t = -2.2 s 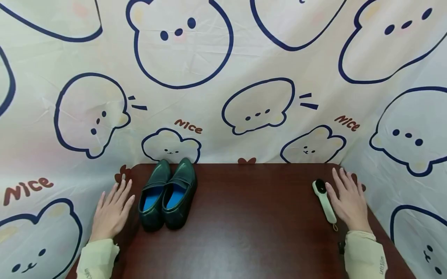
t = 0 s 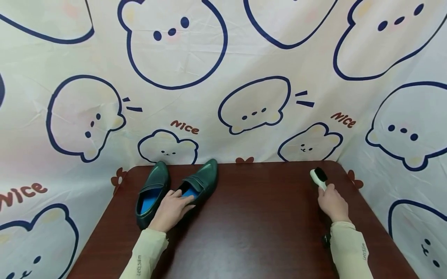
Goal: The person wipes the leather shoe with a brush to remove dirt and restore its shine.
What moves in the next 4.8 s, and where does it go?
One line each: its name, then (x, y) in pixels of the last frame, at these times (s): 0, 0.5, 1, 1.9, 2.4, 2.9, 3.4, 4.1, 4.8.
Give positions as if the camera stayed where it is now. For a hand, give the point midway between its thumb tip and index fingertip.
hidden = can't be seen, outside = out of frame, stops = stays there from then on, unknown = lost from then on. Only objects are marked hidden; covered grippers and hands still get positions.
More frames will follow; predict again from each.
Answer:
dark green leather loafer: (194, 188) (219, 190) (220, 189) (238, 190) (238, 190) (239, 191) (242, 191) stops
pale green shoe brush: (322, 184) (316, 183) (316, 184) (316, 185) (313, 186) (313, 184) (310, 179) (293, 177) (283, 184)
left hand: (189, 205) (202, 199) (195, 198) (210, 195) (209, 193) (208, 193) (212, 189) (214, 188) (219, 188)
right hand: (319, 192) (315, 189) (315, 191) (313, 192) (311, 193) (310, 190) (306, 184) (290, 182) (281, 188)

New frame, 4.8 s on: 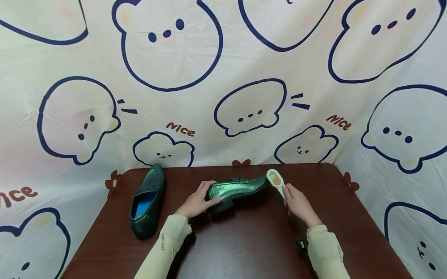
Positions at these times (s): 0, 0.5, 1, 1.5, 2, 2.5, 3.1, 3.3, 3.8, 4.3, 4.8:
pale green shoe brush: (279, 186) (277, 183) (249, 190) (225, 199) (217, 201) (219, 200) (229, 196) (239, 192) (229, 194) (216, 196) (221, 193)
right hand: (278, 191) (271, 187) (246, 196) (224, 207) (216, 207) (220, 207) (229, 203) (238, 198) (229, 202) (216, 203) (221, 199)

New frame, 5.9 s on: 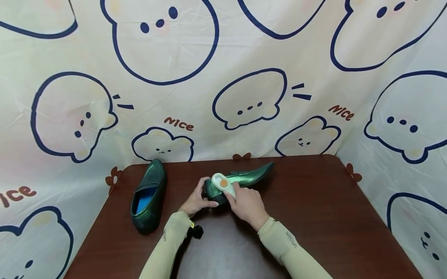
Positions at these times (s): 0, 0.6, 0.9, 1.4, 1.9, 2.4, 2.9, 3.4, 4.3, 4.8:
pale green shoe brush: (226, 186) (218, 187) (225, 185) (242, 180) (226, 187) (223, 187) (244, 182) (246, 179) (237, 182) (253, 177)
right hand: (226, 192) (218, 193) (224, 192) (241, 186) (226, 193) (223, 194) (244, 191) (245, 188) (235, 189) (252, 185)

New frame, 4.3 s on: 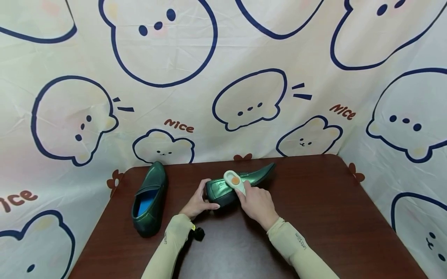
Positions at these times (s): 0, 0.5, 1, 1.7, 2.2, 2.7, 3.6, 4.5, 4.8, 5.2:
pale green shoe brush: (237, 184) (254, 178) (232, 180) (246, 179) (255, 178) (253, 183) (255, 184) (276, 171) (271, 172) (256, 181)
left hand: (212, 192) (211, 192) (212, 192) (212, 193) (211, 192) (213, 189) (225, 179) stops
right hand: (236, 190) (253, 187) (232, 188) (245, 187) (254, 186) (253, 191) (254, 192) (274, 179) (268, 181) (254, 189)

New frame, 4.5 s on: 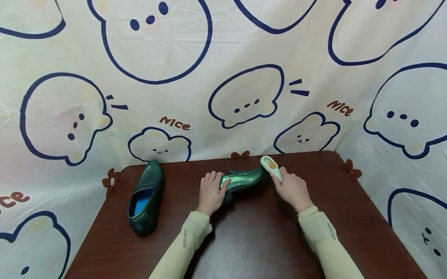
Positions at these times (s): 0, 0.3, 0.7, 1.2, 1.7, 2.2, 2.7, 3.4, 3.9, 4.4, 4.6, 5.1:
pale green shoe brush: (274, 169) (268, 170) (253, 179) (264, 172) (266, 169) (259, 174) (273, 168) (273, 168) (256, 176) (260, 174) (269, 171) (262, 171)
right hand: (271, 177) (265, 179) (251, 187) (263, 180) (264, 178) (259, 184) (271, 175) (271, 176) (255, 185) (260, 183) (267, 178) (260, 179)

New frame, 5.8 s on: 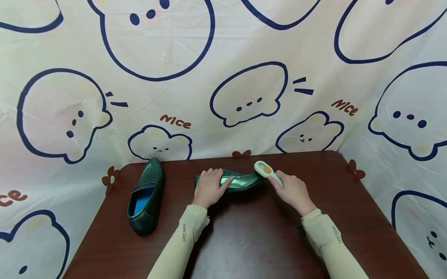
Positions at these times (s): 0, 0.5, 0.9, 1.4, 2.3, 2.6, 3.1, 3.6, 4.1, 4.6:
dark green leather loafer: (233, 182) (233, 182) (233, 182) (233, 183) (234, 182) (236, 178) (240, 178) stops
pale green shoe brush: (270, 173) (278, 169) (259, 178) (269, 172) (282, 164) (277, 161) (259, 173) (247, 179) (255, 179) (280, 169)
left hand: (222, 181) (222, 181) (223, 180) (223, 178) (226, 184) (232, 185) (233, 189) (235, 188) stops
right hand: (268, 181) (275, 176) (258, 187) (268, 180) (279, 171) (274, 169) (257, 181) (245, 187) (253, 187) (277, 177)

